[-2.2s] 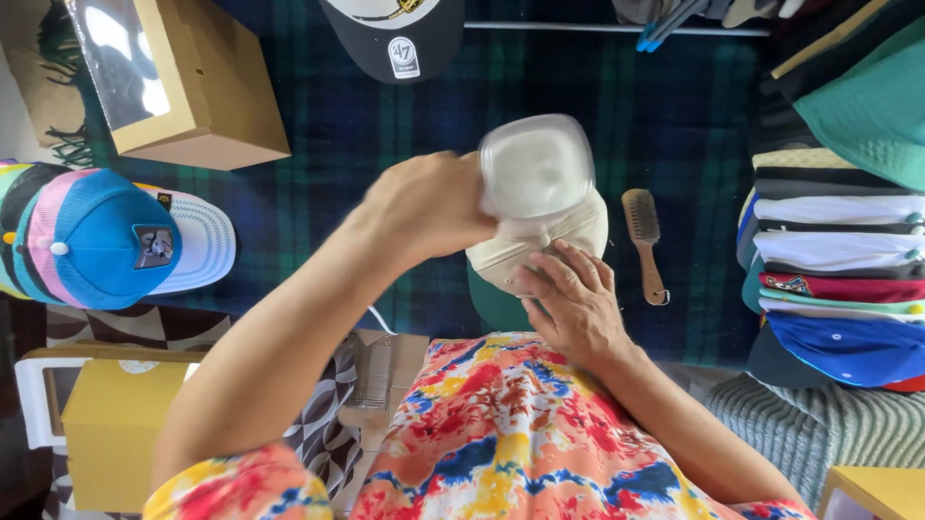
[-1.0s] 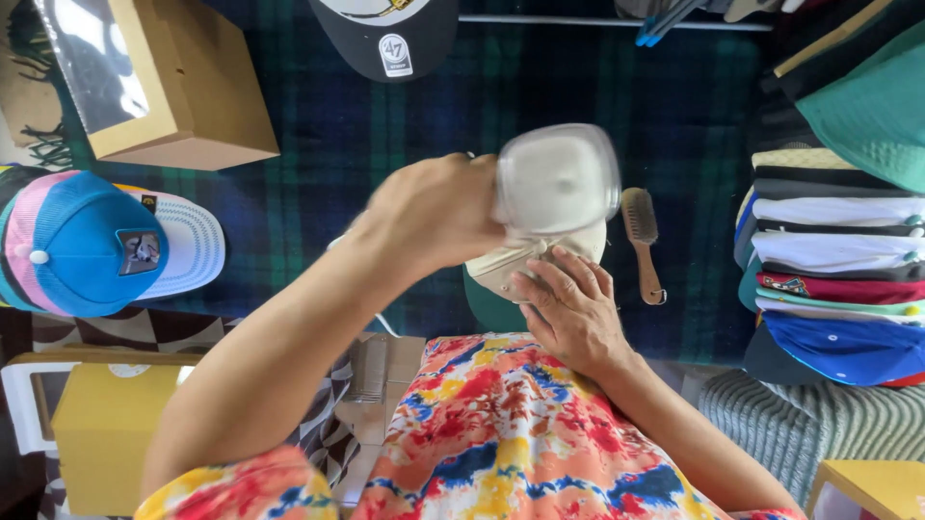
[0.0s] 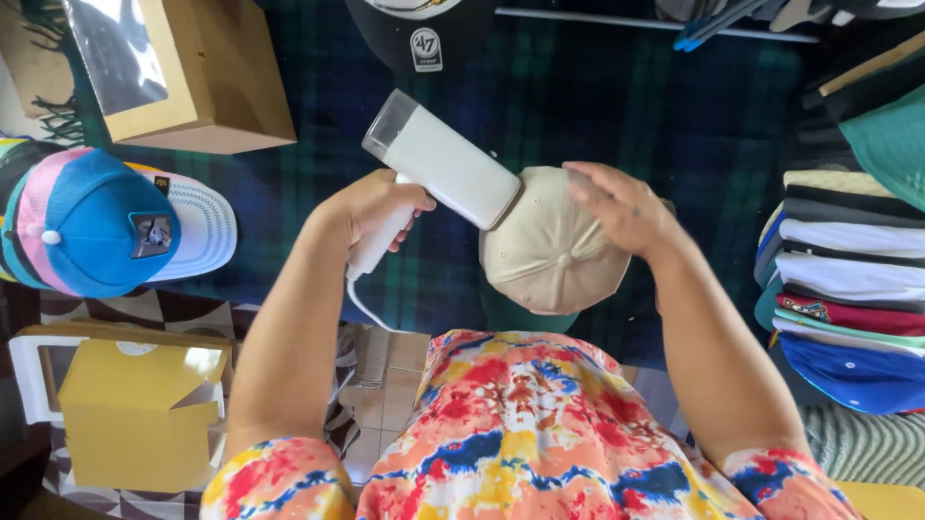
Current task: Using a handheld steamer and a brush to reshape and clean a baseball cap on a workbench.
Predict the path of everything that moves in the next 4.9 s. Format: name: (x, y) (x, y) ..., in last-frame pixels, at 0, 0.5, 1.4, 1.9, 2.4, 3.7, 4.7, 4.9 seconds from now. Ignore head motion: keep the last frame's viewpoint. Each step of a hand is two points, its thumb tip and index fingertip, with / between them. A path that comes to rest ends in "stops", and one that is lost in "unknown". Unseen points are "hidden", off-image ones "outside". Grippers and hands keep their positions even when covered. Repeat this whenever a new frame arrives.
white handheld steamer: (438, 163) (493, 116) (428, 260) (430, 278) (540, 315) (452, 321) (433, 174) (426, 195)
left hand: (429, 206)/(417, 216) (484, 177)/(453, 159) (435, 305)/(431, 282) (444, 319)/(433, 302) (512, 348)/(488, 341) (492, 326)/(456, 280) (435, 210)/(430, 212) (426, 234)/(420, 235)
right hand: (573, 188)/(568, 161) (569, 169)/(556, 169) (533, 195)/(546, 156) (529, 170)/(537, 166) (525, 172)/(537, 163) (523, 176)/(533, 165) (548, 154)/(539, 140) (564, 147)/(553, 122)

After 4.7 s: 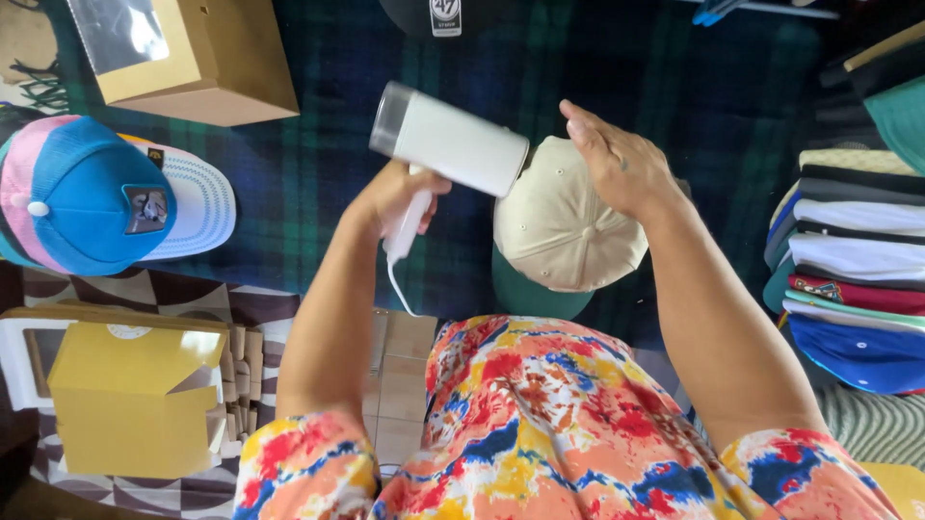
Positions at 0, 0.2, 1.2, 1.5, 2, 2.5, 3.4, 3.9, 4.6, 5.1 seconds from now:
white handheld steamer: (447, 144) (439, 166) (631, 168) (663, 162) (503, 288) (745, 344) (490, 315) (517, 329) (598, 339) (459, 307)
left hand: (449, 183)/(442, 186) (440, 207)/(432, 210) (572, 201)/(550, 173) (599, 212)/(575, 182) (527, 344)/(481, 297) (491, 280)/(478, 269) (484, 271)/(503, 272) (479, 270)/(503, 272) (493, 274)/(505, 277) (487, 272)/(507, 276)
right hand: (576, 119)/(561, 108) (594, 110)/(579, 87) (717, 88)/(670, 58) (733, 107)/(682, 71) (550, 424)/(549, 328) (719, 393)/(725, 335) (519, 344)/(538, 318) (551, 359)/(561, 330) (622, 372)/(625, 337) (495, 333)/(512, 305)

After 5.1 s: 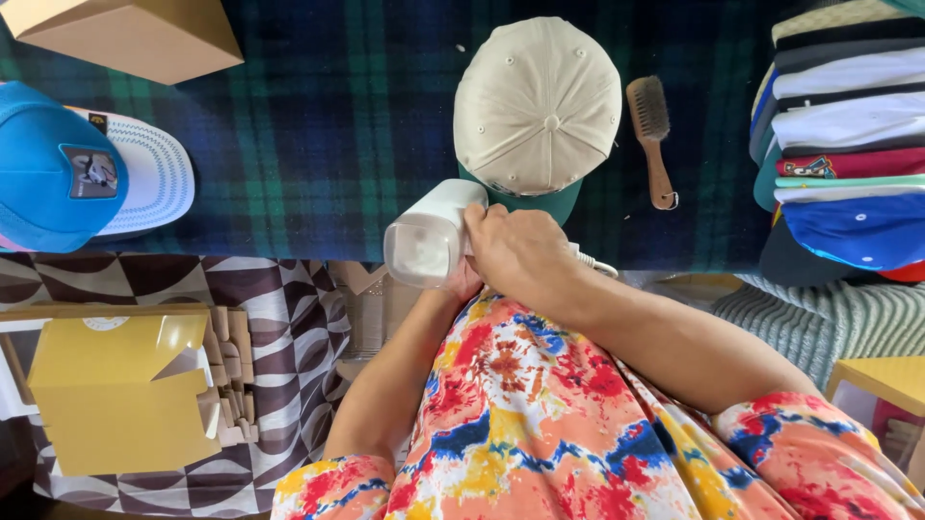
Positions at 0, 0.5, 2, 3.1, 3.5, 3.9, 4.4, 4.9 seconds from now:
white handheld steamer: (434, 235) (620, 231) (652, 252) (658, 197) (707, 102) (652, 35) (673, 66) (684, 102)
left hand: (463, 208)/(485, 211) (468, 206)/(481, 206) (465, 212)/(474, 213) (558, 27)/(556, 10) (553, 31)/(555, 16) (553, 17)/(534, 31) (544, 9)/(527, 30) (503, 31)/(517, 44)
right hand: (475, 258)/(488, 226) (651, 256)/(657, 214) (642, 294)/(655, 262) (636, 210)/(679, 171) (685, 177)/(701, 183) (650, 114)/(679, 115) (674, 143)/(685, 168) (675, 174)/(710, 105)

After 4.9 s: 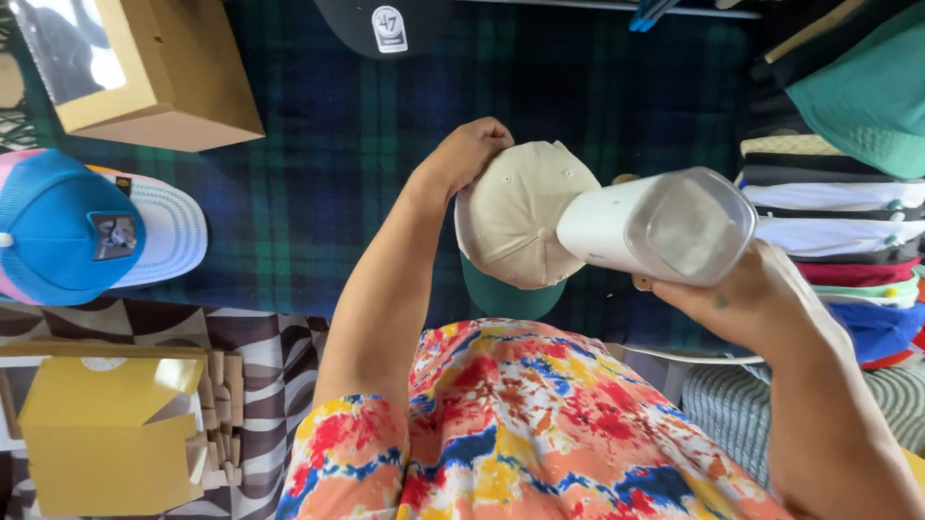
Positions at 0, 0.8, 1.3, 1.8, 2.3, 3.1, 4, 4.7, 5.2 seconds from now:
white handheld steamer: (658, 227) (658, 214) (680, 150) (508, 158) (486, 185) (513, 156) (527, 177) (405, 154) (590, 151)
left hand: (502, 142)/(515, 152) (527, 151)/(530, 140) (480, 141)/(480, 130) (500, 231)/(488, 211) (481, 232)/(445, 202) (501, 219)/(455, 189) (514, 226)/(463, 196) (399, 191)/(389, 200) (536, 217)/(499, 177)
right hand: (648, 291)/(681, 229) (649, 256)/(633, 251) (666, 203)/(667, 204) (509, 284)/(523, 227) (509, 292)/(503, 264) (515, 279)/(505, 266) (516, 281)/(507, 268) (520, 280)/(510, 266) (554, 259)/(544, 248)

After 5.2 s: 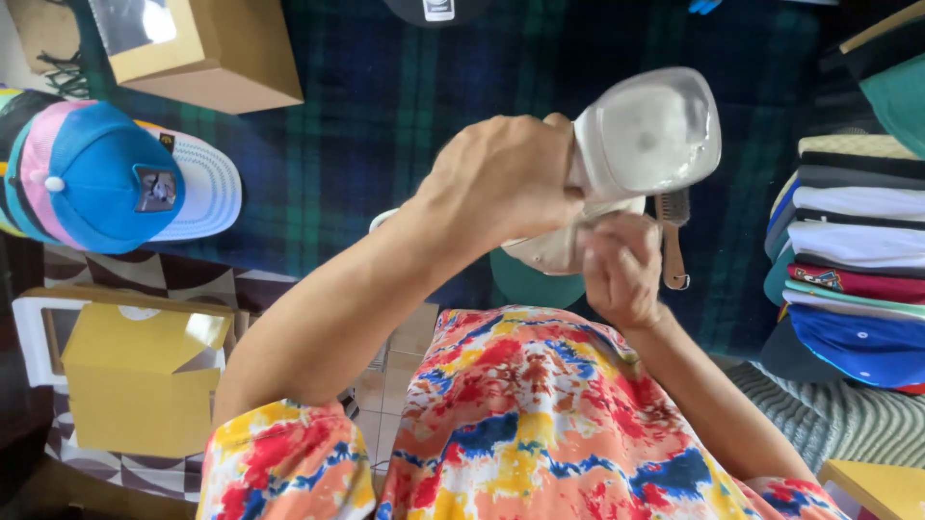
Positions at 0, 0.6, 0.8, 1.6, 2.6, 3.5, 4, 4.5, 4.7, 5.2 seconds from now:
white handheld steamer: (643, 137) (432, 174) (431, 175) (441, 280) (375, 171) stops
beige baseball cap with green brim: (546, 254) (546, 254) (546, 254) (546, 254) (583, 213) (625, 17) outside (592, 245) (575, 266) (568, 270)
left hand: (577, 202)/(543, 158) (437, 218)/(437, 226) (434, 208)/(431, 220) (460, 296)/(432, 263) (515, 218)/(487, 188) (548, 8)/(526, 17) (542, 27)/outside (507, 209)/(511, 179) (501, 207)/(505, 194) (533, 225)/(532, 179)
right hand: (587, 249)/(579, 237) (611, 207)/(609, 176) (616, 207)/(618, 170) (619, 204)/(622, 170) (619, 197)/(630, 161) (677, 23)/(685, 21) (714, 5)/outside (640, 212)/(637, 188) (634, 211)/(626, 210) (616, 224)/(633, 182)

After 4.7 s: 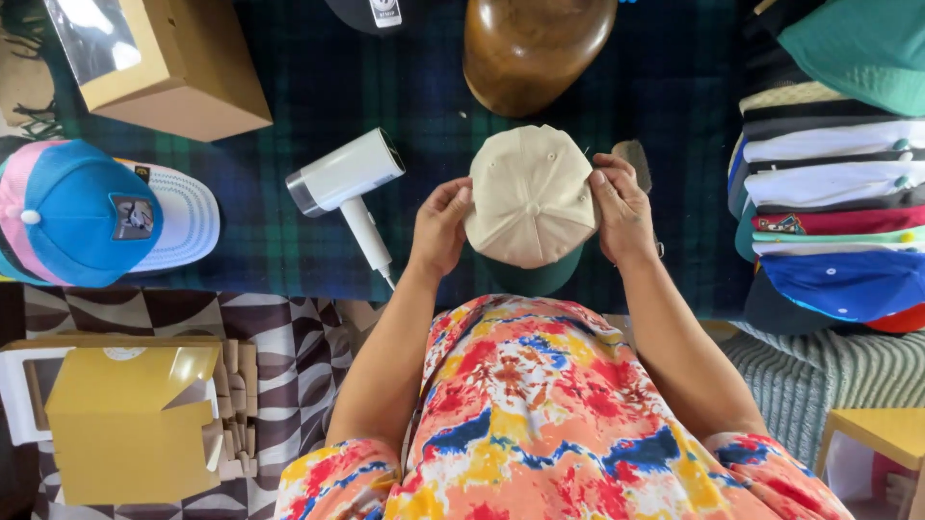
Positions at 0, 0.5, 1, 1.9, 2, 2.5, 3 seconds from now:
beige baseball cap with green brim: (530, 204) (527, 205) (517, 220) (527, 211) (536, 210) (521, 225) (516, 229)
left hand: (468, 189)/(470, 178) (500, 203)/(493, 159) (507, 211)/(499, 202) (486, 152)/(481, 158) (463, 149)/(462, 142) (462, 187)/(469, 197) (520, 185)/(510, 186)
right hand: (593, 175)/(586, 177) (580, 193)/(589, 150) (569, 192)/(550, 187) (578, 213)/(553, 207) (579, 201)/(555, 196) (587, 199)/(573, 186) (530, 203)/(537, 198)

